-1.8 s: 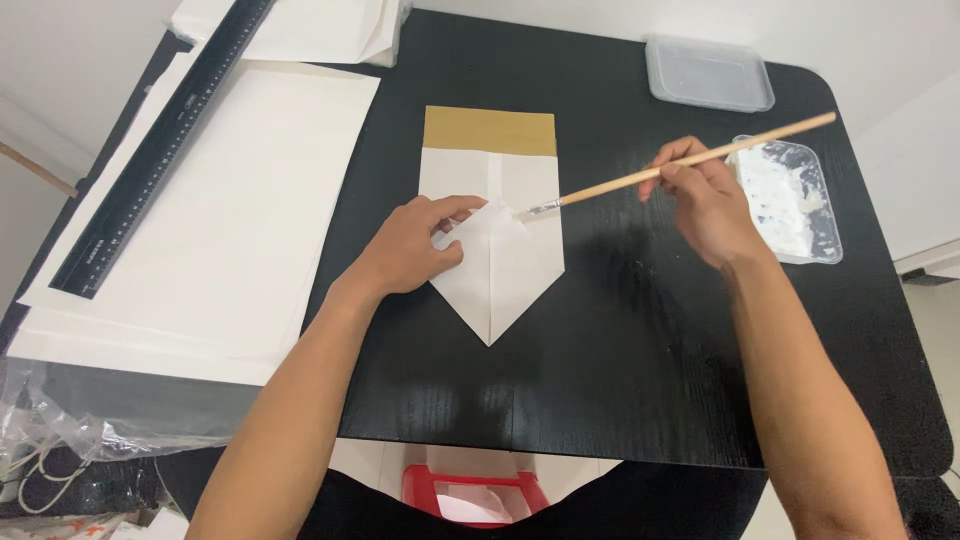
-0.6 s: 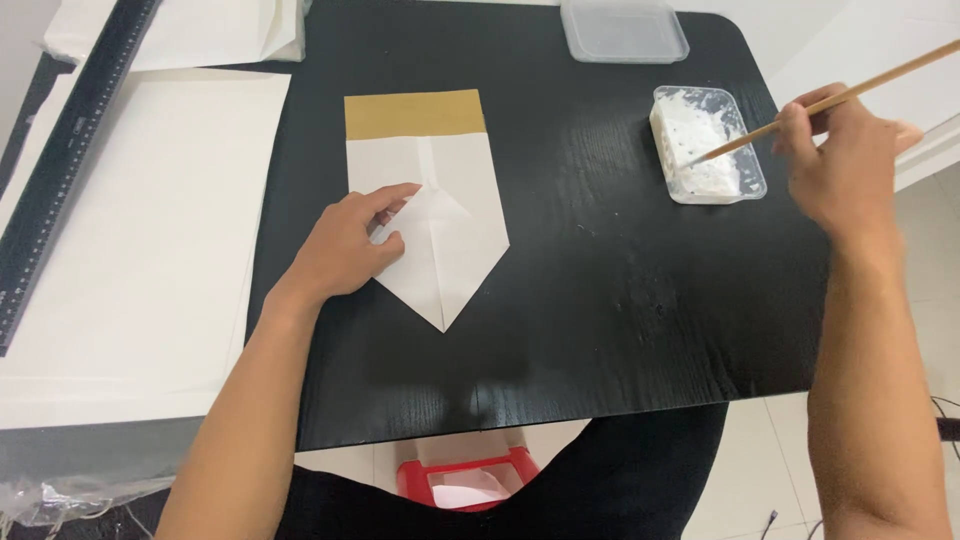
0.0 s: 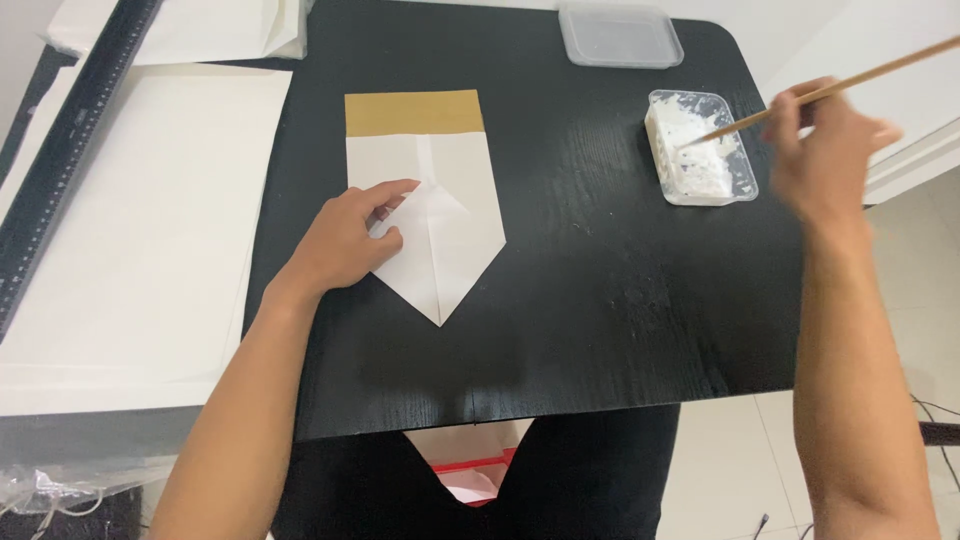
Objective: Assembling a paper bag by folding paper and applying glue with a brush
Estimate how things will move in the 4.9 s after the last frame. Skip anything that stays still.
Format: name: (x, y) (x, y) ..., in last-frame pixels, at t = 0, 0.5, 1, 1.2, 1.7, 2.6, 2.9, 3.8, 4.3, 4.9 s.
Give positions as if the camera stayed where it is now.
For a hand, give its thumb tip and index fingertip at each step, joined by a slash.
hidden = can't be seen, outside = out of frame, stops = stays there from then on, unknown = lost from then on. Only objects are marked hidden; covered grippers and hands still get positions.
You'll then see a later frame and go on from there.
long wooden glue brush: (825, 91) (830, 86) (827, 67) (808, 68) (647, 102) (576, 114) (573, 116) (585, 122) (575, 124) (593, 122)
right hand: (784, 94)/(777, 114) (782, 94)/(774, 109) (874, 53)/(857, 68) (863, 45)/(834, 70) (627, 103)/(624, 100) (555, 106)/(545, 119) (559, 105)/(546, 117) (566, 118)/(556, 131) (559, 115)/(546, 128) (568, 119)/(559, 136)

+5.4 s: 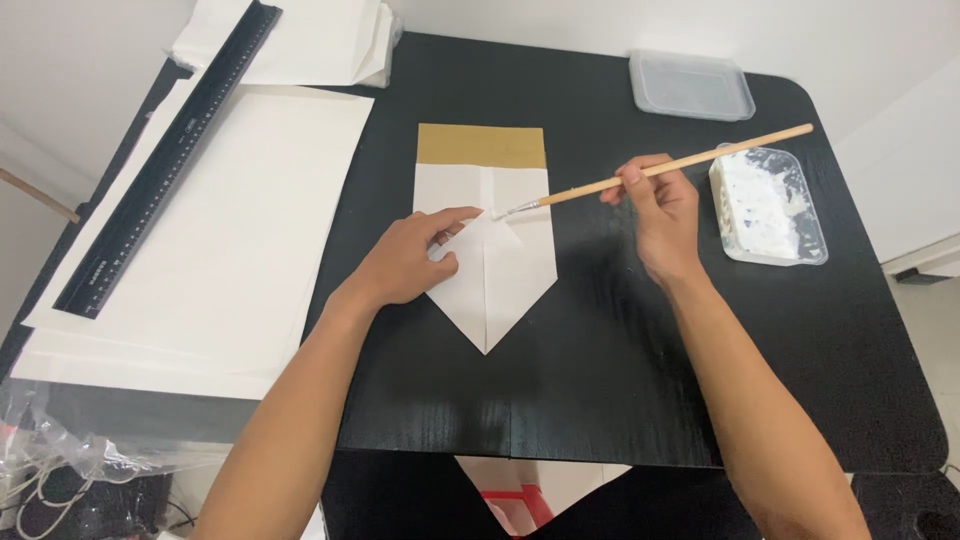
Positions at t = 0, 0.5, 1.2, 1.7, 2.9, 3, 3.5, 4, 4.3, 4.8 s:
long wooden glue brush: (653, 172) (670, 256) (704, 230) (674, 194) (680, 205) (686, 204) (693, 204) (705, 219) (678, 268) (646, 284)
right hand: (630, 164)/(617, 175) (626, 242)/(619, 240) (687, 218)/(669, 217) (648, 193)/(641, 190) (645, 208)/(639, 205) (651, 207)/(647, 204) (653, 208)/(649, 205) (658, 214)/(660, 216) (621, 246)/(628, 252) (587, 256)/(592, 258)

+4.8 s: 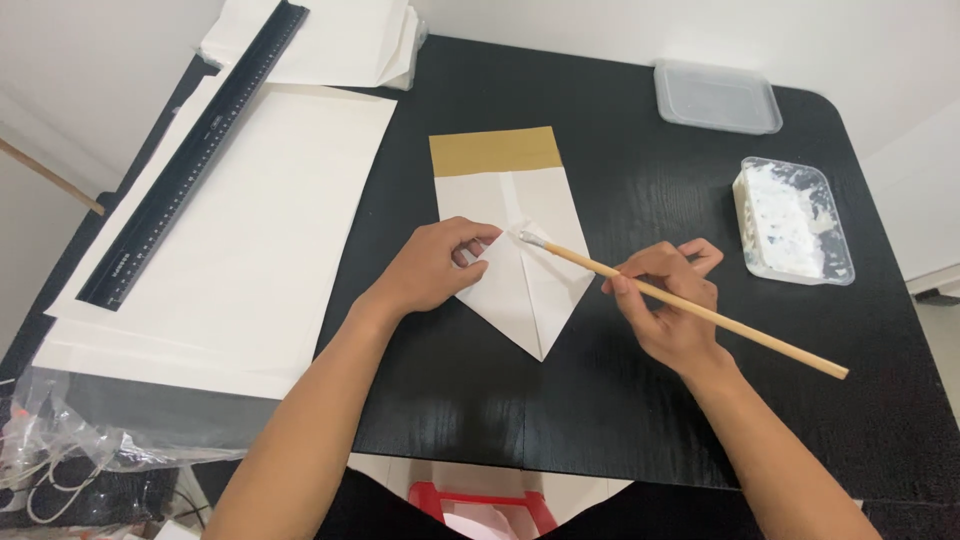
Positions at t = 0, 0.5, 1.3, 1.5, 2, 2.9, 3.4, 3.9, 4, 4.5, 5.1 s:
long wooden glue brush: (675, 301) (745, 298) (786, 283) stops
left hand: (481, 265)/(495, 231) (480, 263)/(494, 233) (484, 263)/(501, 238) (482, 264)/(501, 237) (481, 268)/(506, 227) (480, 268)/(501, 274) (497, 278)/(510, 288) (490, 268)/(489, 279) (501, 281)/(501, 294) stops
right hand: (613, 270)/(619, 272) (666, 262)/(680, 273) (769, 290)/(792, 255) (836, 327)/(860, 242) (594, 293)/(588, 234) (557, 283)/(541, 274) (554, 298)/(536, 292) (559, 301)/(536, 295) (559, 302)/(537, 295) (571, 286)/(546, 276) (562, 291)/(537, 297)

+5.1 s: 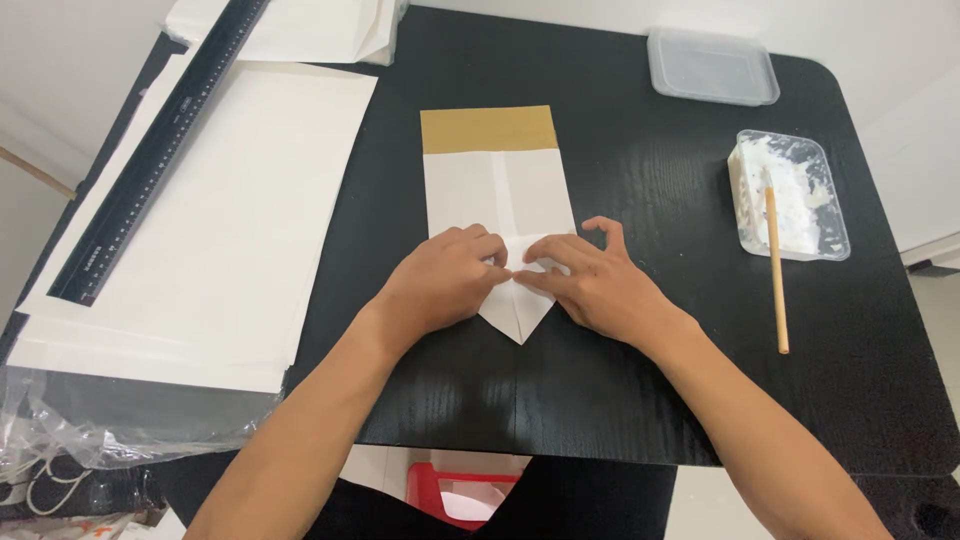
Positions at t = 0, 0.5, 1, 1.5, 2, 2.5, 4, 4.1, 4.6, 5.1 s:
white paper bag with tan band: (499, 213) (500, 214) (502, 216) (499, 220) (501, 218) (505, 220) (515, 317) (517, 327) (517, 335) (512, 337)
left hand: (491, 270)/(488, 283) (497, 272)/(489, 283) (503, 277)/(490, 288) (488, 268)/(488, 274) (491, 284)/(497, 282) (484, 341)/(506, 342) (519, 448)/(527, 440) (519, 454)/(526, 449) (499, 467)/(500, 455) (536, 468)/(545, 462)
right hand: (555, 275)/(530, 281) (552, 282)/(530, 285) (552, 300)/(527, 287) (571, 279)/(538, 264) (568, 320)/(539, 302) (575, 345)/(548, 326) (529, 480)/(541, 462) (536, 478)/(552, 446) (565, 463)/(560, 447) (554, 471)/(545, 460)

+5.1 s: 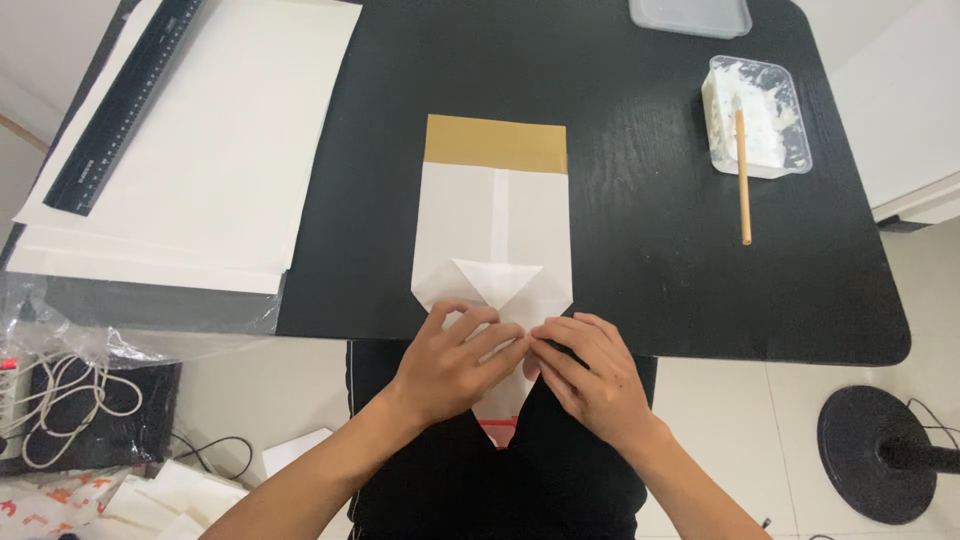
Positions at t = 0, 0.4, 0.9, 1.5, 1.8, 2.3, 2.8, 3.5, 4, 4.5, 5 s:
white paper bag with tan band: (495, 234) (494, 235) (495, 238) (488, 245) (484, 247) (485, 245) (487, 207) (500, 136) (487, 123) stops
left hand: (519, 349)/(527, 342) (522, 343)/(523, 347) (503, 372)/(502, 378) (468, 353)/(468, 356) (465, 354)/(466, 359) (464, 344)/(468, 350) (472, 295)/(470, 294) (489, 211)/(501, 199) (490, 187)/(497, 182) (481, 178)/(493, 178) (483, 186)/(491, 184)
right hand: (536, 358)/(527, 345) (541, 361)/(535, 342) (531, 354)/(533, 340) (536, 349)/(537, 345) (534, 349)/(534, 342) (536, 345)/(537, 338) (536, 300)/(538, 297) (549, 213)/(555, 216) (537, 233)/(526, 214) (513, 254)/(508, 223) (511, 253)/(510, 219)

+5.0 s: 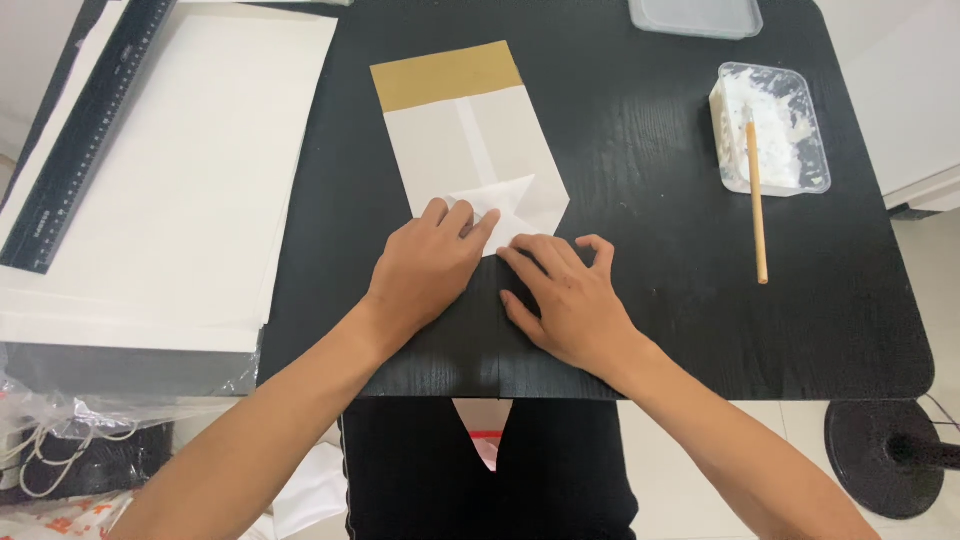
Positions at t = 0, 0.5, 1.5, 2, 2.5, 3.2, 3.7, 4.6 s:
long wooden glue brush: (756, 192) (756, 192) (799, 167) (918, 143) (920, 137) (827, 197) (747, 270) (750, 272)
left hand: (476, 226)/(485, 221) (488, 286)/(490, 268) (470, 263)/(467, 268) (464, 265)/(475, 272) (466, 267)/(478, 270) (473, 263)/(481, 272) (476, 266)/(481, 273) (489, 270)/(496, 262)
right hand: (508, 295)/(506, 257) (522, 291)/(521, 254) (789, 176)/(788, 164) (930, 126)/(924, 139) (912, 127)/(905, 133) (894, 186)/(873, 195) (746, 270)/(727, 263) (728, 273)/(722, 264)

